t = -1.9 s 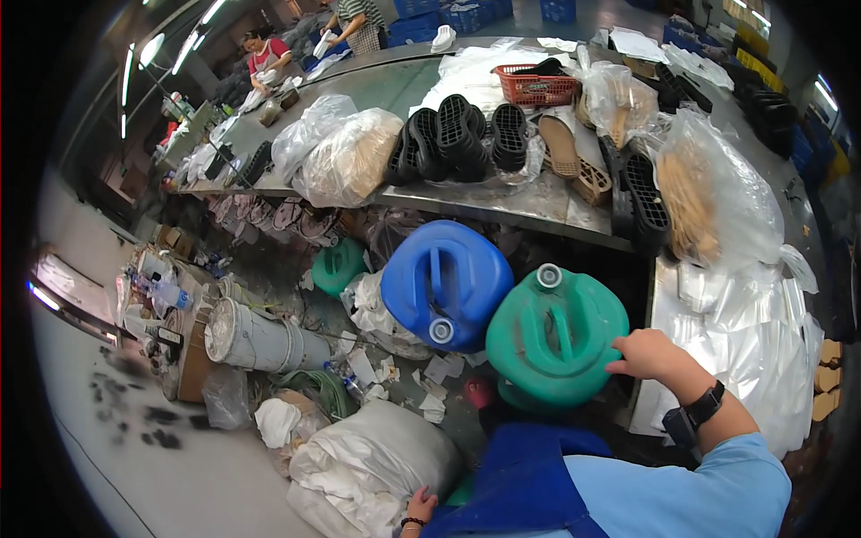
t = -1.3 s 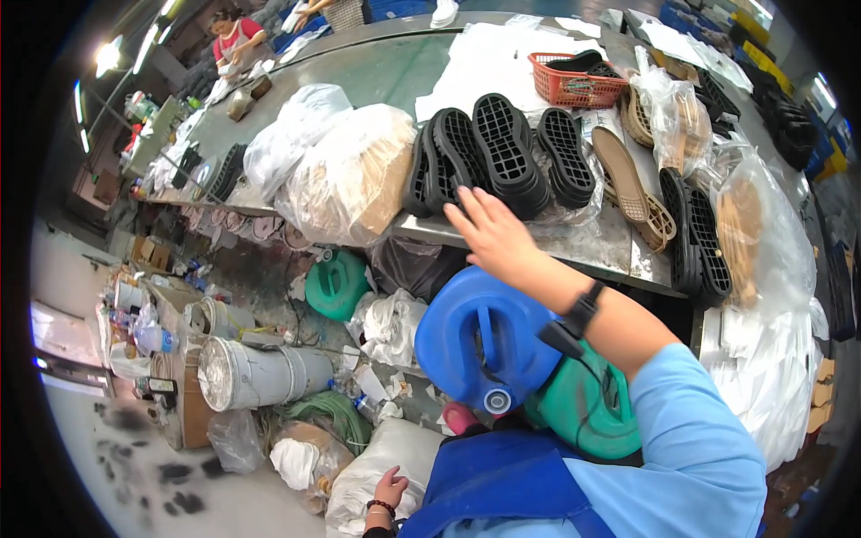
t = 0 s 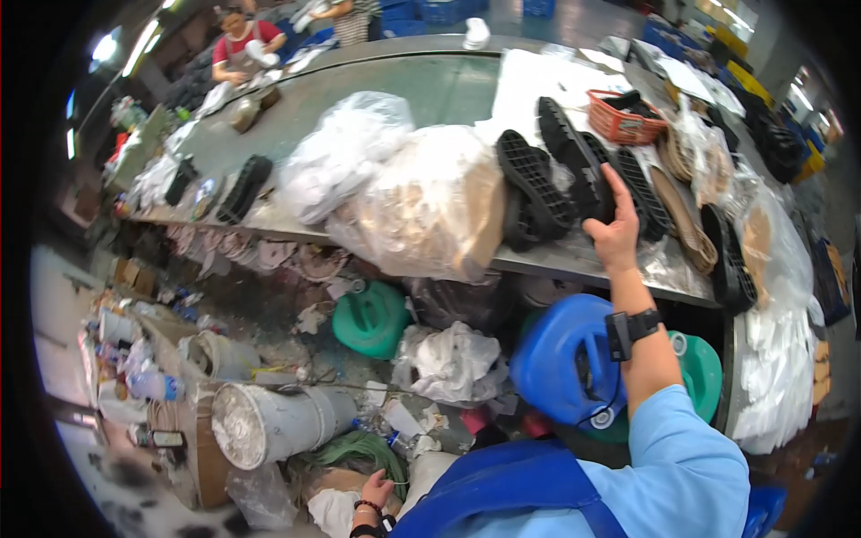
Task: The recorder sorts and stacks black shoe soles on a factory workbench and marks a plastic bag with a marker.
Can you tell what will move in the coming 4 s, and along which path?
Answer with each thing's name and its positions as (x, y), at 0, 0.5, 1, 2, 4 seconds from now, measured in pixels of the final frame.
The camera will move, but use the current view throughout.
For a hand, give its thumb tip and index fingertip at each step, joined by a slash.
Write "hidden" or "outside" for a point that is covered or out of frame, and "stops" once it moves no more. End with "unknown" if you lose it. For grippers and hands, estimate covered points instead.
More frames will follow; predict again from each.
black shoe sole pair: (576, 161) (543, 183) (537, 177) stops
left hand: (393, 481)/(383, 468) (411, 491)/(398, 481) (352, 454)/(344, 445) (242, 217)/(227, 199) (173, 209)/(180, 213)
right hand: (593, 220)/(605, 170) (575, 228)/(561, 189) (561, 205)/(561, 171) (301, 247)/(287, 222) (322, 251)/(310, 227)

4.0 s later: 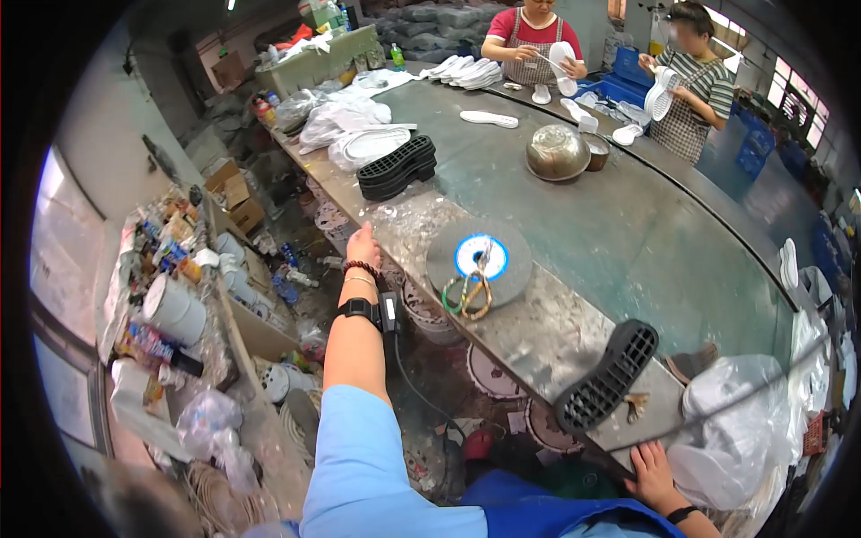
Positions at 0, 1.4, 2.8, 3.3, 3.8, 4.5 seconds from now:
black shoe sole pair: (396, 159) (410, 171) (559, 282) (610, 364) (617, 371) (617, 371)
stack of black shoe soles: (607, 375) (607, 375) (609, 360) (754, 491) hidden hidden
left hand: (367, 220)/(372, 228) (385, 186)/(360, 177) (485, 282)/(500, 287) (553, 360)/(544, 355) (537, 409)/(527, 416) unknown
right hand: (627, 484)/(633, 453) (631, 508)/(637, 475) (601, 382)/(605, 375) (731, 512)/(745, 496) unknown

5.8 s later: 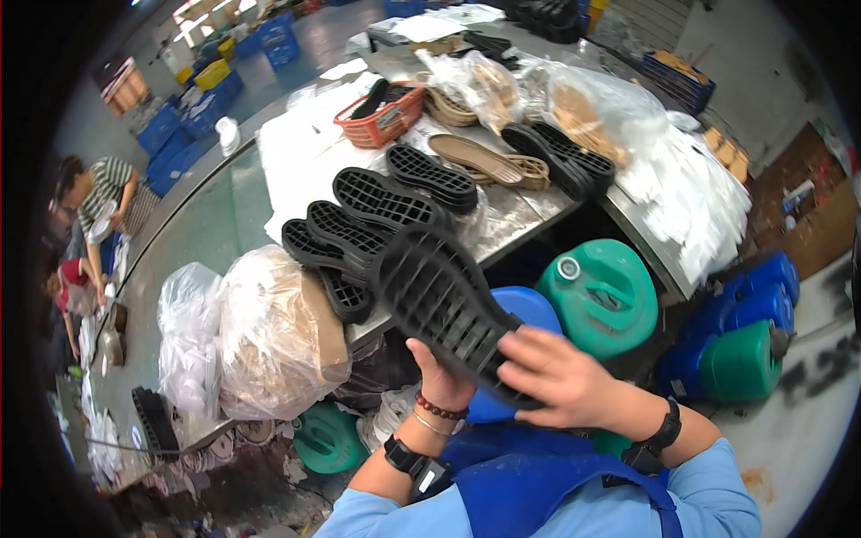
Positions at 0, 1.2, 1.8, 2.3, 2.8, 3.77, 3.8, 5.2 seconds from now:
black shoe sole pair: (350, 237) (350, 237) (323, 241) (325, 258) (319, 249) (331, 262) stops
stack of black shoe soles: (451, 312) (324, 360) (335, 366) (336, 373) (341, 380) (306, 381) (305, 380) (320, 378)
left hand: (404, 339)/(455, 298) (312, 414)/(321, 366) (310, 403)/(322, 367) (308, 411)/(321, 370) (311, 419)/(325, 376) (289, 427)/(302, 378) (287, 427)/(300, 377) (274, 410)/(291, 363)
right hand: (529, 413)/(509, 372) (437, 390)/(382, 376) (383, 289)/(354, 273) (381, 314)/(362, 265) (354, 319)/(340, 267) (409, 409)/(340, 385) (403, 405)/(339, 384) (445, 259)/(411, 212)

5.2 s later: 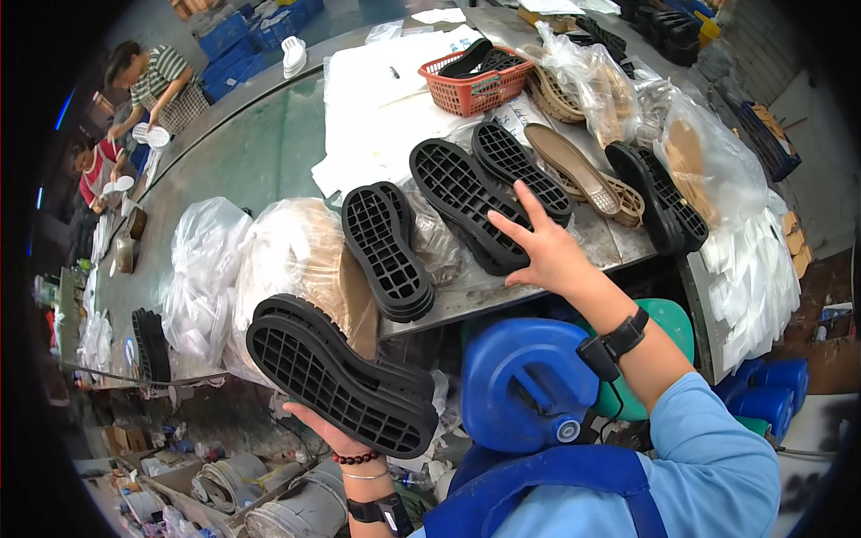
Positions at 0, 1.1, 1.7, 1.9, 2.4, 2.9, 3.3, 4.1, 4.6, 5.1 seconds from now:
stack of black shoe soles: (342, 378) (340, 376) (342, 377) (343, 376) (364, 385) (451, 396) (574, 310) (600, 280) (608, 286) (559, 332)
stack of black shoe soles: (521, 172) (521, 172) (499, 143) (452, 190) (467, 205) stops
smooth tan shoe sole: (572, 168) (572, 168) (572, 168) (572, 168) (572, 168) (594, 176) (580, 217) stops
tan grid shoe sole: (616, 198) (616, 198) (616, 198) (616, 198) (616, 198) (585, 235) (606, 206) stops
black shoe sole pair: (642, 196) (642, 196) (642, 196) (642, 196) (642, 196) (642, 196) (641, 199) (662, 232) (657, 230) (575, 211)
left hand: (284, 404)/(312, 352) (283, 403)/(311, 350) (284, 403)/(311, 351) (285, 402)/(311, 345) (300, 423)/(325, 357) (387, 442)/(410, 370) (535, 305)/(558, 275) (583, 271)/(586, 257) (591, 266)/(596, 251) (526, 331)/(543, 302)
right hand: (513, 279)/(494, 219) (531, 204)/(562, 154) (526, 231)/(572, 161) (466, 265)/(489, 189) (576, 215)/(590, 167) (572, 216)/(575, 196) (604, 218)/(624, 184) (684, 266)/(675, 243) (671, 260)/(662, 240) (641, 219)/(670, 186)

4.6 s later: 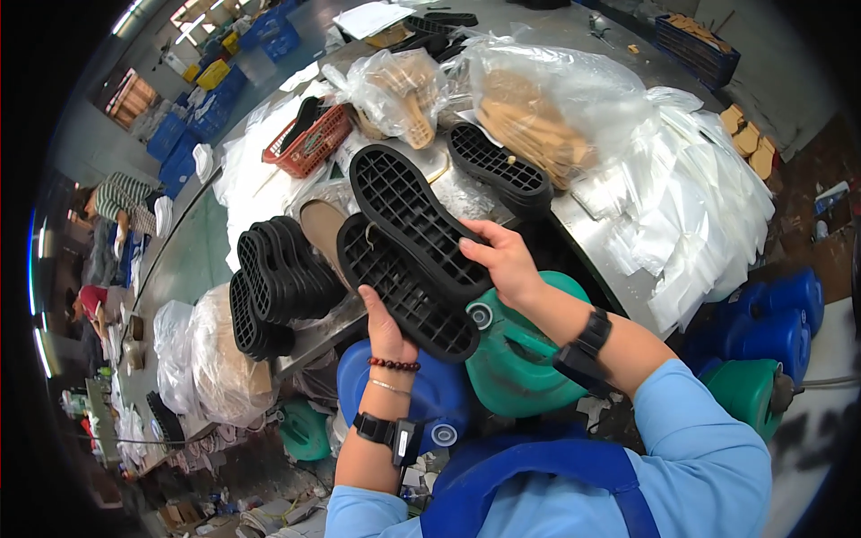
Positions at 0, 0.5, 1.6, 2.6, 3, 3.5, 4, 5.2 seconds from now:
stack of black shoe soles: (408, 293) (373, 345) (373, 344) (343, 374) (317, 389) (323, 408) (328, 405) (328, 309)
black shoe sole pair: (418, 222) (356, 236) (356, 236) (356, 236) (356, 236) (356, 236) (356, 236) (371, 277)
stack of black shoe soles: (500, 167) (500, 167) (492, 165) (445, 194) (498, 186) (460, 167) (435, 186) (435, 186)
left hand: (360, 286)/(394, 262) (324, 354)/(353, 325) (325, 365)/(355, 333) (305, 389)/(334, 351) (287, 400)/(314, 364) (294, 413)/(319, 377) (297, 404)/(324, 369) (308, 287)/(354, 257)
right hand: (463, 243)/(454, 224) (471, 200)/(486, 152) (519, 212)/(518, 178) (486, 222)/(464, 208) (574, 237)/(546, 184) (491, 198)/(489, 185) (376, 284)/(377, 222) (407, 365)/(421, 284)

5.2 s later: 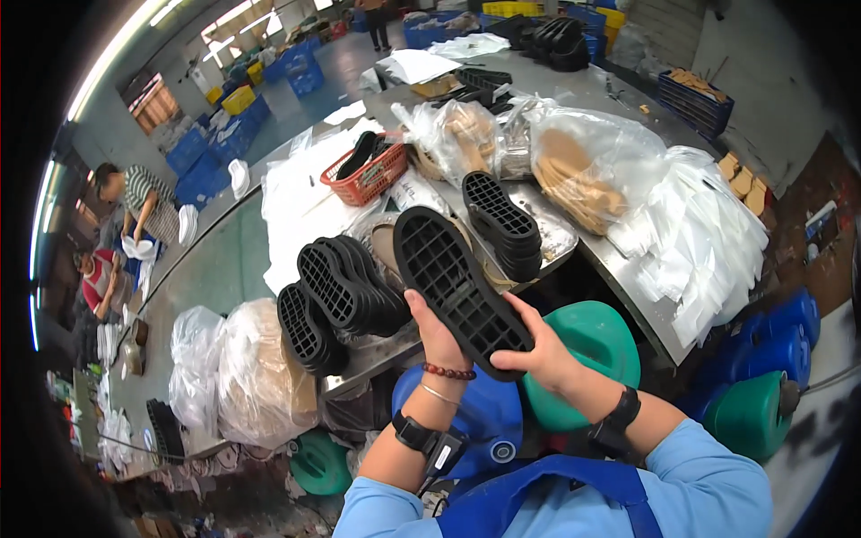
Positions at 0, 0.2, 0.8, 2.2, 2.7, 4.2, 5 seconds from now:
stack of black shoe soles: (461, 299) (506, 253) (535, 200) (648, 224) hidden hidden hidden
black shoe sole pair: (460, 291) (501, 236) (534, 191) hidden hidden hidden hidden
left hand: (407, 291)/(451, 269) (435, 266)/(467, 250) (363, 417)/(365, 403) (701, 334)/(704, 319) (727, 292)/(729, 282) (724, 292)/(715, 282) (762, 205)/(755, 208)
right hand: (504, 364)/(506, 298) (550, 295)/(532, 262) (557, 206)/(550, 211) (751, 414)/(746, 411) (771, 333)/(766, 332) (750, 206)/(747, 205) (715, 153)/(712, 153)

